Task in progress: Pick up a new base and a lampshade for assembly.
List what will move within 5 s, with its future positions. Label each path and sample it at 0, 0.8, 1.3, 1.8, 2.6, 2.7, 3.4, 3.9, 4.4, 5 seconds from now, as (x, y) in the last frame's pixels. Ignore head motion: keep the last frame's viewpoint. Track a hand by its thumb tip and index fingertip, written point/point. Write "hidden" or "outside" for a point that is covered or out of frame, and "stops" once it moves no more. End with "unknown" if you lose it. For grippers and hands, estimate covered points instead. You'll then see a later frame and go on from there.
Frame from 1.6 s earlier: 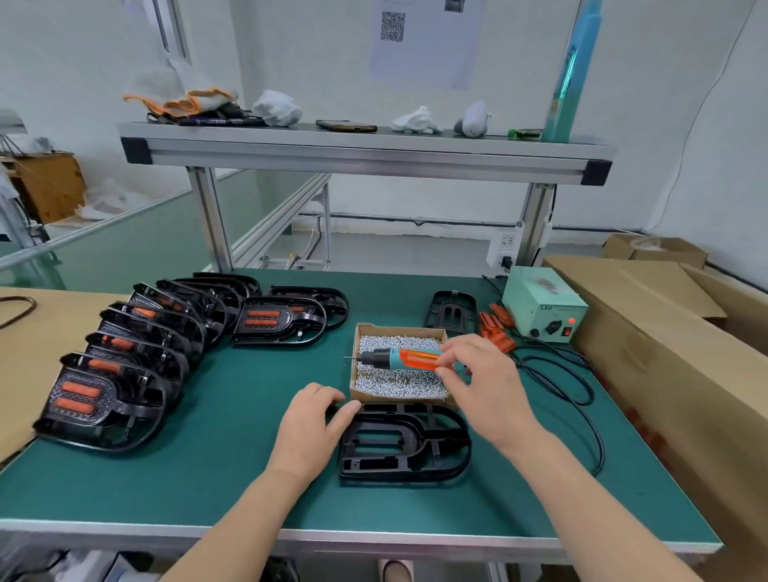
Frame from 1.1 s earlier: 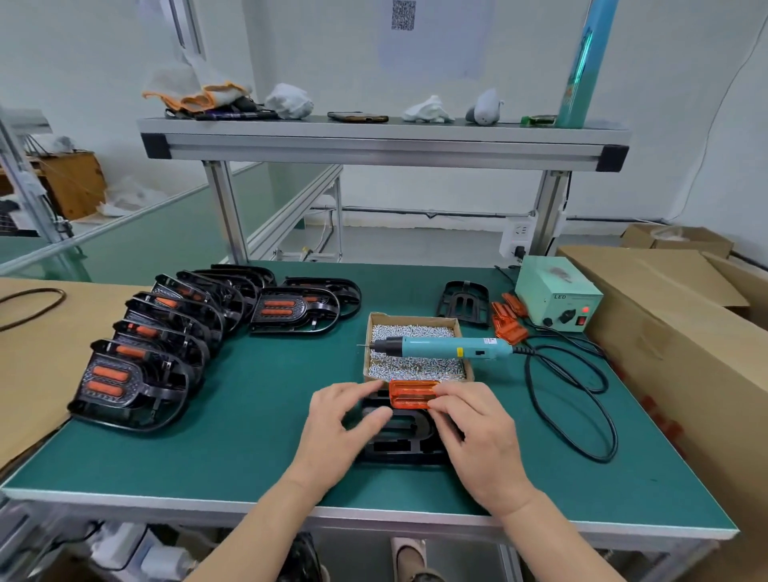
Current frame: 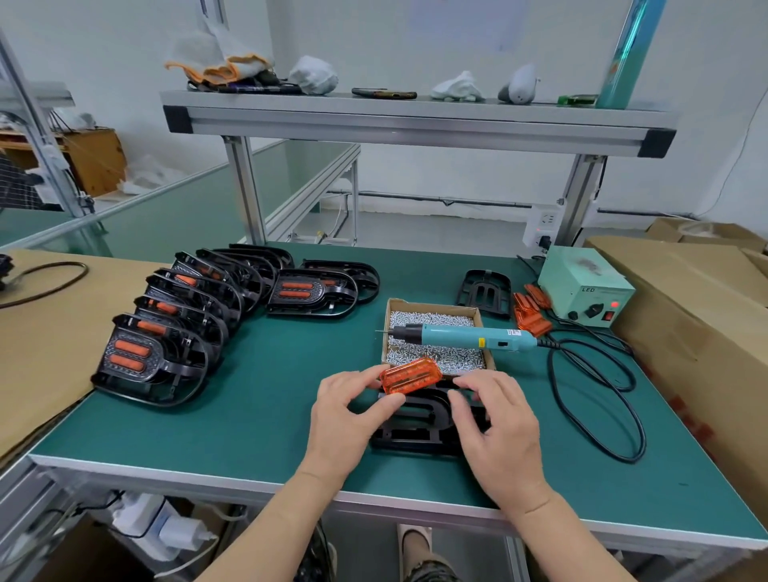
orange lampshade: (410, 377) (427, 369) (425, 388) (427, 400) (410, 398) (410, 399) (409, 410) stops
teal electric screwdriver: (462, 337) (462, 337) (462, 337) (462, 337) (462, 337) (462, 337) (462, 337) (462, 337) (465, 335) (469, 318)
left hand: (397, 399)/(390, 364) (395, 393)/(398, 368) (405, 402)/(399, 360) (410, 410)/(409, 373) (395, 405)/(388, 379) (396, 406)/(391, 382) (355, 410)/(387, 395) (413, 414)/(422, 415) (418, 413)/(419, 428) (431, 398)/(411, 423)
right hand: (456, 391)/(455, 381) (436, 350)/(428, 368) (419, 361)/(422, 385) (409, 378)/(409, 391) (433, 399)/(433, 392) (432, 403)/(432, 398) (426, 406)/(430, 407) (422, 408)/(427, 411) (456, 323)/(449, 332) (464, 307)/(455, 317)

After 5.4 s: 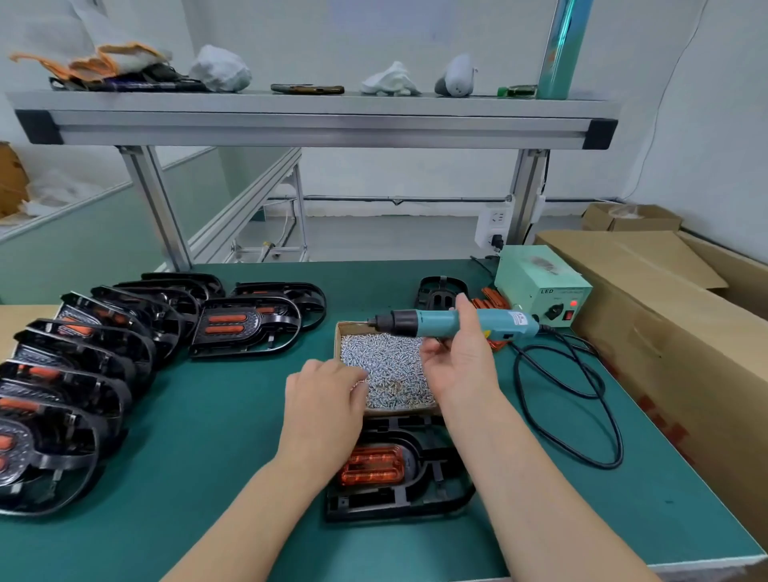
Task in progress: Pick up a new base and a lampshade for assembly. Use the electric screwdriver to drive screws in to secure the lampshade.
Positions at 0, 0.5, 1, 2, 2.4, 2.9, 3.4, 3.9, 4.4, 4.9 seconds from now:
teal electric screwdriver: (454, 323) (460, 330) (465, 329) (444, 347) (435, 352) (434, 351) (430, 355) (432, 354) (439, 353) (478, 338)
small screw: hidden hidden hidden (348, 407) (338, 412) (335, 414) (336, 416) (341, 422) (344, 431) (375, 430)
left hand: (364, 377)/(370, 373) (379, 388)/(385, 389) (370, 384)/(380, 376) (346, 418)/(344, 406) (338, 425)/(337, 415) (333, 423)/(336, 411) (336, 424)/(339, 415) (338, 430)/(354, 372) (350, 440)/(360, 381) (353, 469)/(359, 461)
right hand: (447, 296)/(444, 312) (447, 306)/(448, 315) (449, 302)/(457, 311) (425, 319)/(438, 324) (417, 327)/(431, 328) (417, 329)/(428, 331) (413, 333)/(426, 337) (414, 331)/(421, 334) (419, 330)/(427, 333) (451, 315)/(464, 321)

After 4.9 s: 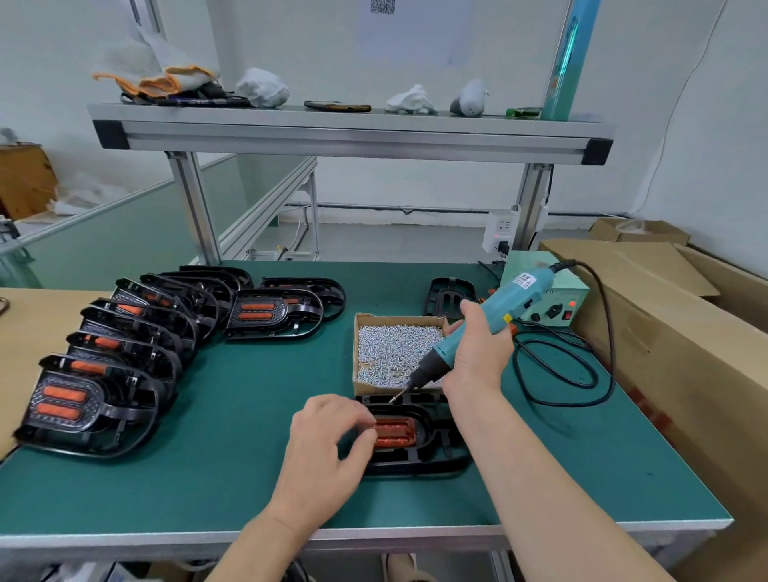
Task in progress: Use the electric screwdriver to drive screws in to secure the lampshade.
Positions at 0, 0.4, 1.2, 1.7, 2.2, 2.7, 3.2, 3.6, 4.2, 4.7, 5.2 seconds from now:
teal electric screwdriver: (484, 324) (488, 316) (459, 310) (449, 315) (516, 302) (509, 361) stops
small screw: (391, 402) (415, 417) hidden hidden hidden hidden hidden hidden hidden hidden hidden
left hand: (374, 429)/(379, 424) (393, 447)/(402, 435) (393, 446)/(400, 434) (394, 447)/(400, 436) (395, 446)/(401, 433) (403, 454)/(407, 424) (382, 366)/(392, 357) (409, 375)/(424, 365) (404, 372)/(410, 377) (389, 353)/(393, 361) (341, 420)/(342, 433)
right hand: (460, 304)/(472, 310) (455, 304)/(466, 310) (424, 315)/(434, 319) (415, 321)/(431, 333) (493, 275)/(498, 285) (526, 332)/(508, 344) (531, 337)/(503, 344) (530, 336)/(502, 344) (528, 336)/(502, 345) (528, 334)/(501, 346) (509, 328)/(506, 340)

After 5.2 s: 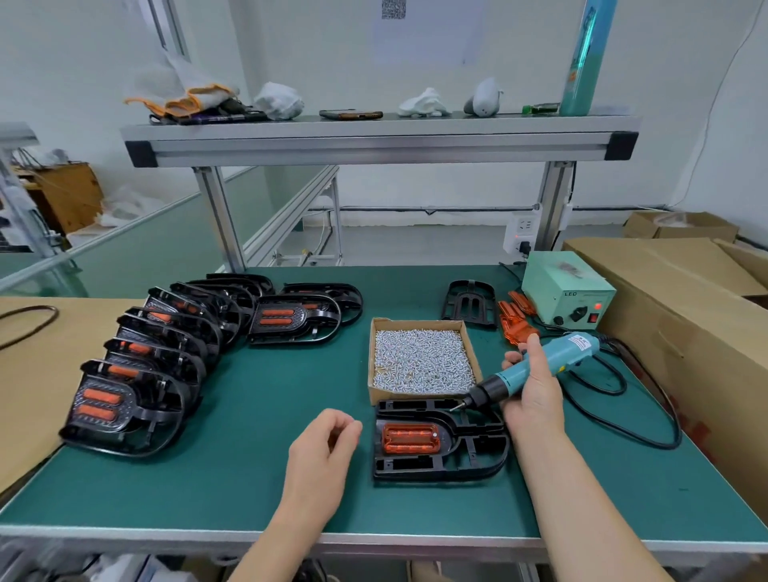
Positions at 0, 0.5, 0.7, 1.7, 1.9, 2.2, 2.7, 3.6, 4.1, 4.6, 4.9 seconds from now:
teal electric screwdriver: (530, 368) (513, 364) (487, 351) (442, 366) (440, 372) (440, 373) (446, 365) (430, 326) (411, 324) (405, 324) (444, 312)
left hand: (355, 425)/(355, 439) (351, 431)/(356, 419) (349, 426)/(353, 427) (341, 422)/(345, 420) (338, 423)/(337, 417) (341, 423)/(346, 410) (352, 431)/(361, 404) (404, 466)/(385, 419) stops
right hand: (526, 333)/(524, 345) (516, 328)/(506, 343) (489, 314)/(483, 327) (442, 334)/(439, 347) (440, 338)/(436, 351) (441, 338)/(436, 354) (440, 334)/(440, 346) (405, 310)/(414, 318) (383, 319)/(395, 327) (375, 323)/(390, 333) (417, 293)/(425, 301)

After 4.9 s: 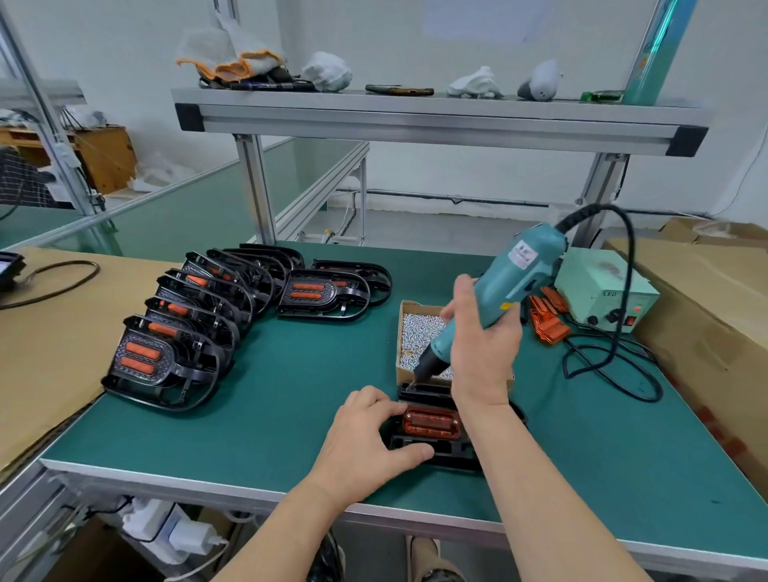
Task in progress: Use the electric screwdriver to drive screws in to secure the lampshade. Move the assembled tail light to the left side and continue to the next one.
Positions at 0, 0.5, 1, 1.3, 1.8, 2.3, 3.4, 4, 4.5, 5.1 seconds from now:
black plastic tail light base: (454, 432) (454, 432) (456, 430) (451, 404) (410, 368) (364, 317) (316, 303) stops
orange lampshade: (430, 422) (430, 422) (433, 421) (426, 400) (387, 383) (341, 328) (296, 300) stops
teal electric screwdriver: (493, 298) (484, 332) (478, 339) stops
black plastic tail light base: (502, 295) (502, 295) (502, 295) (502, 295) (502, 295) (502, 295) (502, 295) (499, 288) (502, 279) (499, 257)
left hand: (435, 445)/(412, 401) (434, 447)/(414, 401) (434, 461)/(430, 427) (421, 425)/(417, 407) (379, 390)/(338, 346) (360, 393)/(321, 347) (362, 404)/(353, 364) (367, 414)/(362, 373) (368, 410)/(363, 370) (377, 400)/(364, 368)
right hand: (463, 277)/(469, 286) (487, 317)/(483, 326) (483, 343)/(480, 343) (517, 377)/(506, 345) (466, 378)/(456, 352) (403, 292)/(405, 303) (385, 310)/(383, 302) (513, 312)/(509, 305) (509, 295)/(508, 288) (519, 211)/(512, 211)

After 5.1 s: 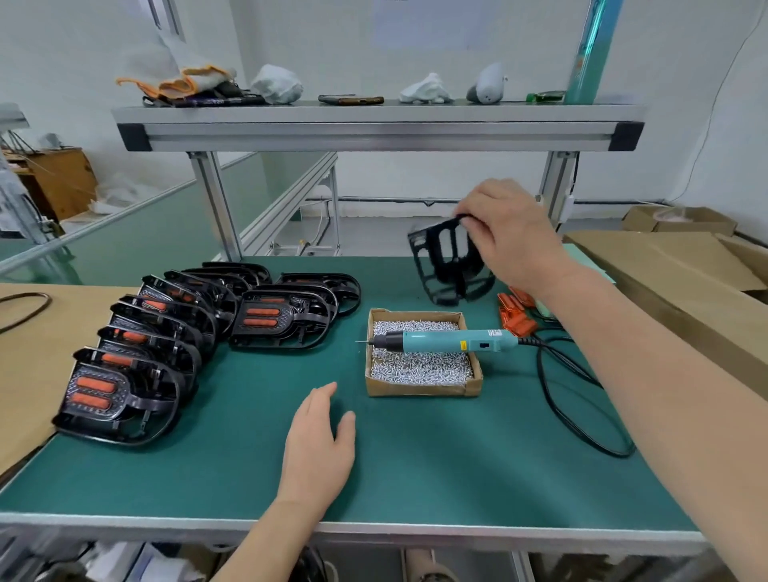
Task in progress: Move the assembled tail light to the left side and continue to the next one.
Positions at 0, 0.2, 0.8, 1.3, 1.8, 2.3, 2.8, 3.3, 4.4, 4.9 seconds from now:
black plastic tail light base: (451, 260) (430, 335) (418, 402) (433, 425) (430, 430) stops
orange lampshade: hidden hidden hidden (521, 324) (521, 324) (521, 324) (518, 324) (543, 276) (427, 384) (422, 398)
left hand: (348, 413)/(333, 382) (360, 400)/(344, 373) (381, 408)/(380, 418) (387, 409)/(354, 454) (374, 401)/(355, 421) (368, 403)/(367, 410) (357, 401)/(361, 409) (356, 401)/(362, 410) (404, 400)/(401, 349) (399, 413)/(407, 373)
right hand: (471, 213)/(464, 214) (412, 279)/(405, 285) (445, 334)/(433, 319) (481, 391)/(479, 402) (484, 393)/(484, 407) (513, 352)/(509, 359) (528, 335)/(502, 318) (524, 285)/(533, 256) (436, 402)/(439, 363) (431, 421)/(434, 380)

